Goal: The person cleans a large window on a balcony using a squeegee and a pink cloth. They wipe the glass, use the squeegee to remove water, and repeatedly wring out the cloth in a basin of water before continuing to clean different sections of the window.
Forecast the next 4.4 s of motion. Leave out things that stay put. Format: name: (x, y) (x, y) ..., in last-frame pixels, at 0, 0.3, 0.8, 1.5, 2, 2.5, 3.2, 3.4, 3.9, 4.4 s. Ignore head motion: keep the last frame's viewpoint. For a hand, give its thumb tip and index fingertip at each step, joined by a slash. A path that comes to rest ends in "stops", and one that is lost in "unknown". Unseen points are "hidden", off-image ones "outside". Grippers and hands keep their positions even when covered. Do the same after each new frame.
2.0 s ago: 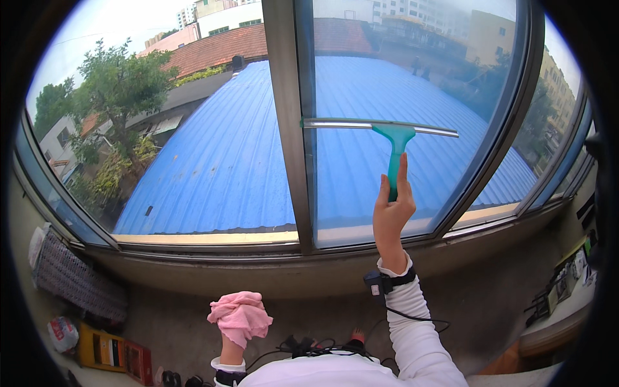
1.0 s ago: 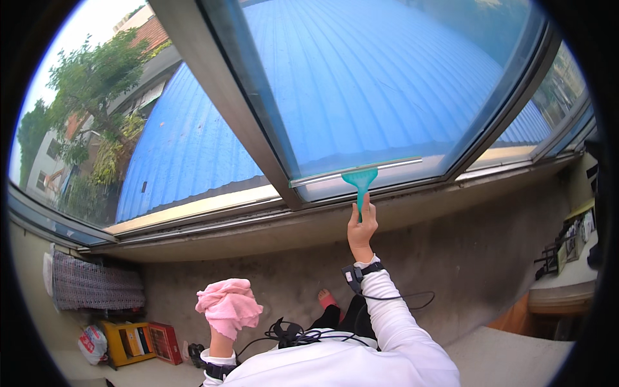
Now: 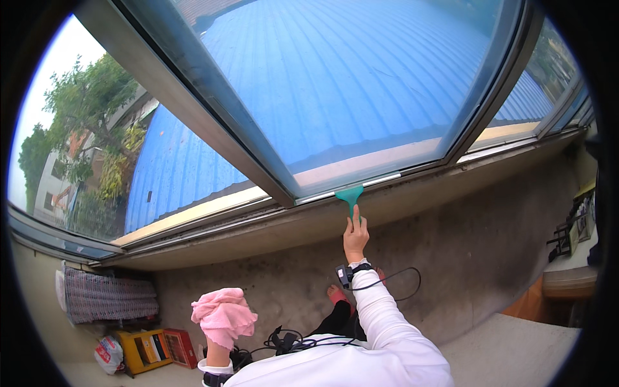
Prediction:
teal squeegee: (351, 198) (350, 198) (386, 232) (429, 229) (478, 208) (459, 231) (477, 231) (494, 203) (500, 212) (514, 207)
pink cloth: (224, 314) (226, 314) (299, 284) (394, 239) (400, 241) (429, 232) (414, 256) (385, 258) (322, 219) (313, 220)
left hand: (211, 294)/(215, 300) (209, 293)/(216, 300) (276, 268)/(295, 264) (420, 238)/(414, 234) (416, 242)/(413, 238) (436, 219)/(435, 216) (428, 258)/(430, 245) (394, 256)/(392, 251) (322, 208)/(317, 209) (321, 203)/(308, 216)
right hand: (350, 218)/(356, 205) (351, 223)/(358, 205) (399, 253)/(398, 235) (450, 253)/(436, 233) (500, 230)/(482, 214) (478, 242)/(467, 226) (504, 243)/(485, 228) (514, 225)/(495, 209) (516, 230)/(505, 216) (529, 226)/(519, 211)

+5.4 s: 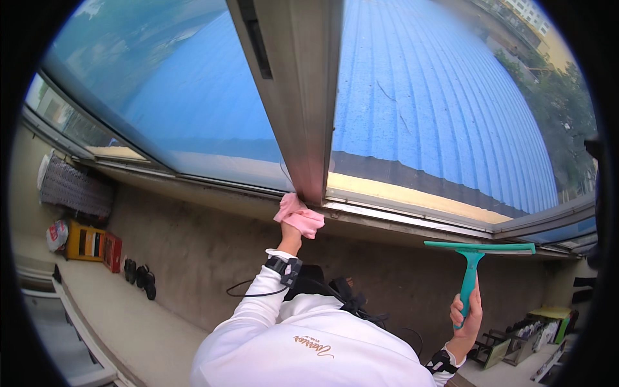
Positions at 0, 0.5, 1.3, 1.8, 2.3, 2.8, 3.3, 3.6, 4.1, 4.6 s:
teal squeegee: (472, 263) (473, 267) (497, 261) (528, 280) (494, 267) (527, 289) (530, 295) (530, 289) (519, 306) (517, 316)
pink cloth: (300, 216) (313, 237) (445, 275) (454, 272) (459, 267) (490, 184) (521, 55) (526, 118) hidden (509, 158)
left hand: (299, 205)/(294, 205) (325, 235)/(323, 228) (431, 288)/(437, 275) (432, 267)/(438, 257) (471, 264)/(472, 271) (495, 205)/(505, 153) (548, 111)/(560, 67) (521, 127)/(537, 129) unknown
right hand: (477, 289)/(474, 271) (476, 292)/(471, 273) (482, 285)/(473, 284) (494, 280)/(505, 282) (464, 290)/(475, 288) (502, 287)/(504, 290) (506, 291)/(508, 294) (504, 288)/(507, 290) (500, 302)/(501, 307) (502, 313)/(503, 315)

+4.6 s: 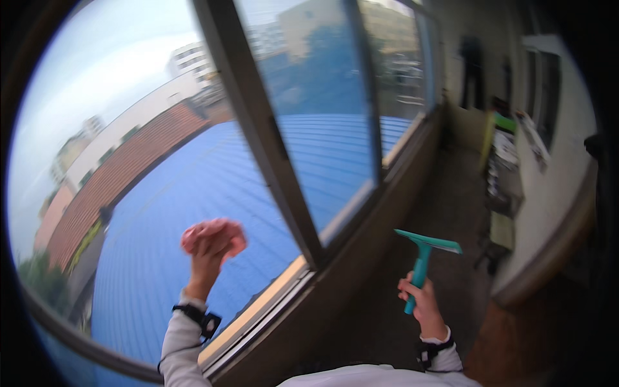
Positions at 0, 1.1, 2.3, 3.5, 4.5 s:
teal squeegee: (424, 254) (501, 307) (564, 299) hidden (562, 192)
pink cloth: (215, 238) (374, 257) (538, 260) (572, 216) (558, 222)
left hand: (225, 253)/(232, 242) (364, 244)/(378, 243) (540, 249)/(539, 257) (576, 215)/(573, 207) (559, 226)/(559, 221)
right hand: (402, 283)/(409, 280) (484, 323)/(480, 332) (558, 304)/(555, 306) unknown

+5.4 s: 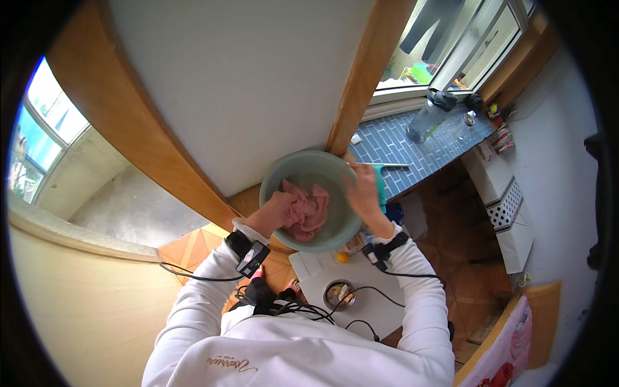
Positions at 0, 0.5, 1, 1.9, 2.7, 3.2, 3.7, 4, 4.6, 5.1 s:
pink cloth: (306, 210) (303, 204) (313, 199) (307, 188) (305, 225) (295, 190) (329, 206) (298, 225) (316, 184) (322, 213)
left hand: (302, 194)/(309, 199) (293, 191)/(312, 192) (309, 203)/(315, 195) (276, 201)/(272, 181) (275, 198)/(270, 181) (275, 199)/(271, 183) (274, 194)/(270, 182) (269, 187)/(270, 183) stops
right hand: (343, 181)/(352, 168) (296, 189)/(298, 193) (314, 198)/(322, 181) (323, 200)/(314, 183) (299, 211)/(300, 215) (305, 166)/(298, 171) (338, 222)/(341, 218) (291, 224)/(292, 229) (338, 163)/(340, 163) (330, 231)/(328, 228)

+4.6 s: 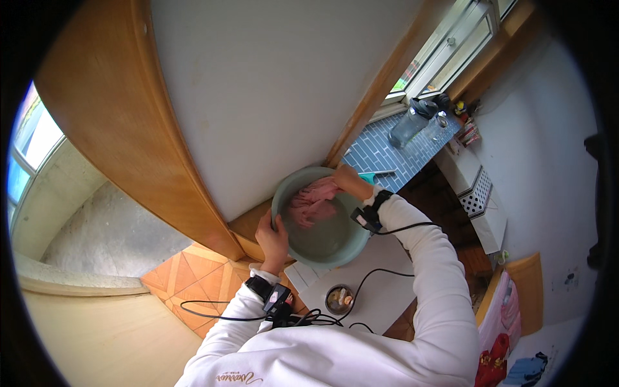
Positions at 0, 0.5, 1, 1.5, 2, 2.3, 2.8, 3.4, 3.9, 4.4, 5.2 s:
pink cloth: (312, 202) (322, 231) (299, 210) (323, 216) (316, 211) (316, 224) (304, 214) (315, 215) (304, 225) (321, 216) (328, 224)
left hand: (278, 216)/(273, 209) (277, 214)/(271, 208) (276, 214)/(271, 208) (277, 215)/(267, 201) (307, 220)/(312, 220) (299, 211)/(314, 206) (307, 217)/(314, 213) (304, 216)/(313, 212) (294, 207)/(311, 213) (307, 202)/(325, 203) (338, 218)/(342, 214)
right hand: (333, 180)/(334, 180) (333, 247)/(329, 244) (306, 188)/(300, 190) (340, 223)/(339, 214) (311, 217)/(307, 203) (315, 218)/(308, 213) (315, 222)/(309, 205) (317, 203)/(320, 200) (300, 214)/(297, 213) (325, 194)/(319, 194) (311, 206)/(324, 207)

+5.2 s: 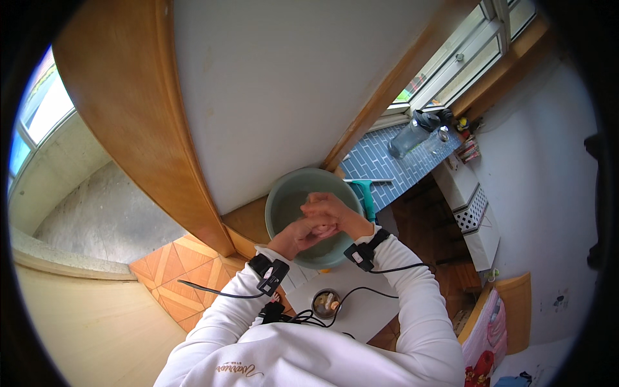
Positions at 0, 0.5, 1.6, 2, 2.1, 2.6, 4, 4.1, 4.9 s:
teal squeegee: (365, 189) (365, 189) (365, 189) (365, 189) (363, 189) (391, 184) (130, 183) (127, 168) (104, 113)
pink cloth: (321, 225) (321, 229) (312, 201) (307, 198) (302, 196) (297, 206) (110, 214) (114, 203) (100, 155)
left hand: (331, 220)/(335, 217) (330, 223)/(330, 221) (321, 217)/(319, 202) (303, 186)/(314, 184) (294, 182)/(308, 182) (270, 185)/(294, 185) (108, 210)/(115, 211) (112, 197)/(118, 199) (90, 168)/(95, 169)
right hand: (305, 206)/(319, 208) (300, 205)/(314, 208) (312, 188)/(307, 192) (362, 179)/(362, 177) (359, 197)/(369, 192) (380, 203)/(387, 204) (132, 210)/(136, 207) (127, 195)/(131, 193) (99, 140)/(105, 133)

